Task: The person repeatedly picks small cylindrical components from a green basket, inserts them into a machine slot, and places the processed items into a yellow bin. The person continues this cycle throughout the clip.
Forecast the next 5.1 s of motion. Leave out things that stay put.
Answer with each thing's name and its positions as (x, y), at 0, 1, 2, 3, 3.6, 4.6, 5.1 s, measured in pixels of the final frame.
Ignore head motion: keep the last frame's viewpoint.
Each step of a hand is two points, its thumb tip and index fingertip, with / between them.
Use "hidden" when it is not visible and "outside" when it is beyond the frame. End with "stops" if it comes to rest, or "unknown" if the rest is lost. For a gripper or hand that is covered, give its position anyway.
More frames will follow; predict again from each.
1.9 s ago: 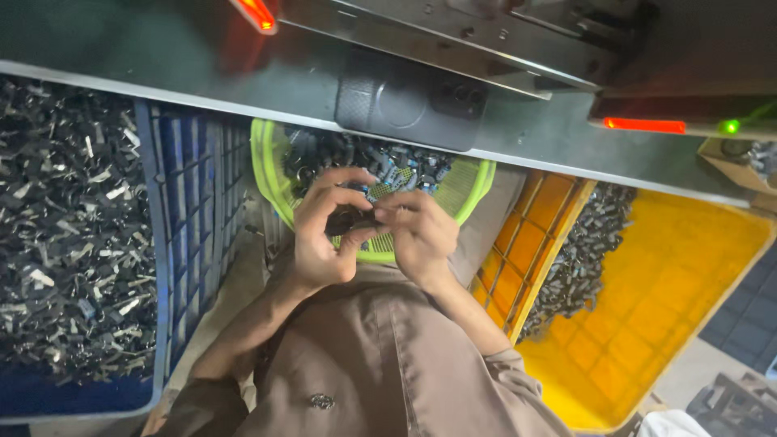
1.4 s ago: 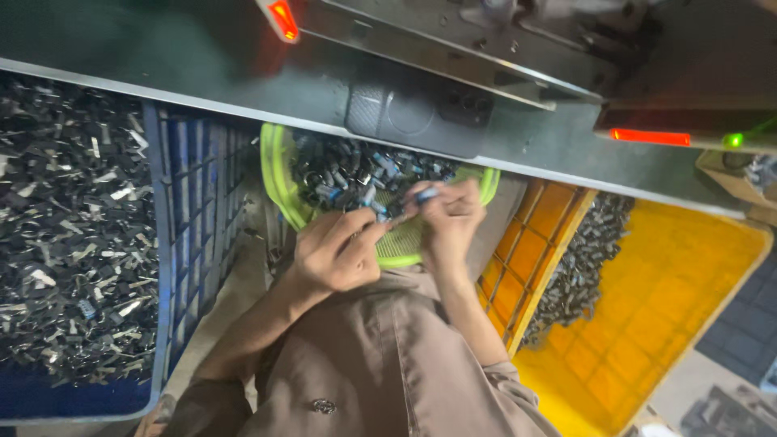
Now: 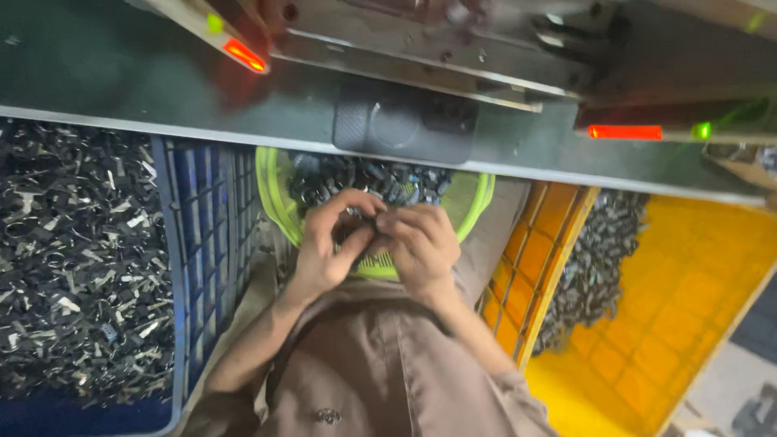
small grey and blue cylindrical component: (380, 220) (469, 9) hidden hidden hidden hidden hidden
small grey and blue cylindrical component: hidden hidden (403, 226) outside hidden hidden hidden
small grey and blue cylindrical component: hidden hidden hidden hidden (371, 220) (411, 218) (474, 103)
left hand: (374, 231)/(369, 217) (357, 257)/(356, 262) (388, 247)/(388, 219) (321, 234)/(338, 243) (355, 240)/(343, 212) (377, 251)/(392, 233) (133, 175)/(79, 140)
right hand: (391, 232)/(394, 224) (460, 9)/(471, 10) (407, 229)/(424, 221) (478, 5)/outside (380, 218)/(372, 200) (411, 216)/(432, 208) (479, 110)/(499, 103)

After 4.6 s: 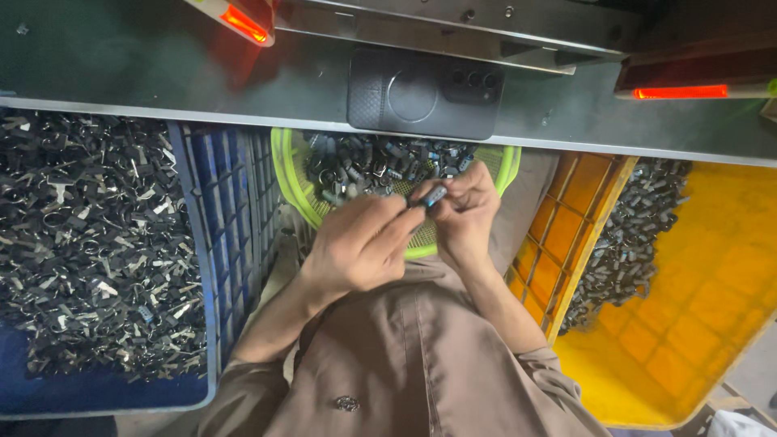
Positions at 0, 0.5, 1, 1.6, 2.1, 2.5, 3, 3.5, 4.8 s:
small grey and blue cylindrical component: (432, 197) (502, 66) hidden hidden hidden hidden hidden outside hidden
left hand: (398, 231)/(413, 213) (147, 162)/(92, 128) outside outside outside outside outside outside (454, 242)/(465, 234)
right hand: (433, 194)/(454, 185) (508, 74)/(531, 65) (451, 32)/outside (459, 17)/(453, 5) outside (477, 14)/outside (468, 26)/outside (461, 1)/outside (586, 112)/(596, 108)

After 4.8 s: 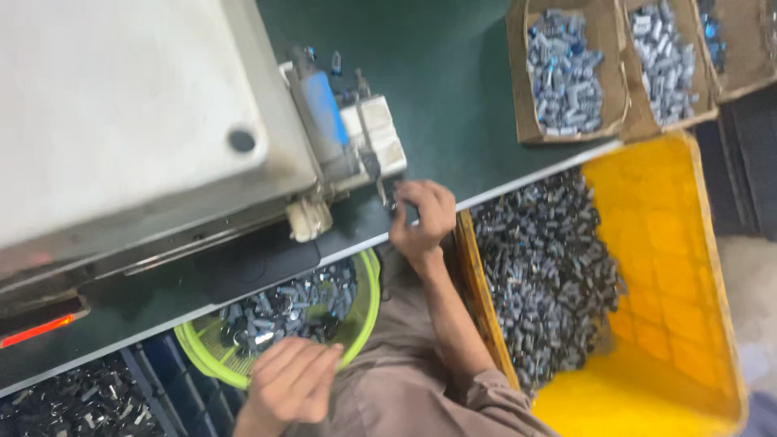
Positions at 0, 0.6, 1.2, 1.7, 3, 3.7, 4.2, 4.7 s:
small grey and blue cylindrical component: hidden hidden hidden hidden hidden hidden (315, 307) (314, 323)
left hand: (331, 353)/(331, 344) (366, 86)/(384, 29) outside outside (173, 145)/(175, 131) (238, 332)/(240, 323) (294, 344)/(279, 331) (292, 343)/(286, 339)
right hand: (402, 199)/(402, 196) (397, 201)/(396, 207) (399, 217)/(404, 216) (402, 223)/(403, 226) (393, 200)/(395, 197) (281, 283)/(273, 269) (320, 305)/(309, 301) (325, 317)/(337, 302)

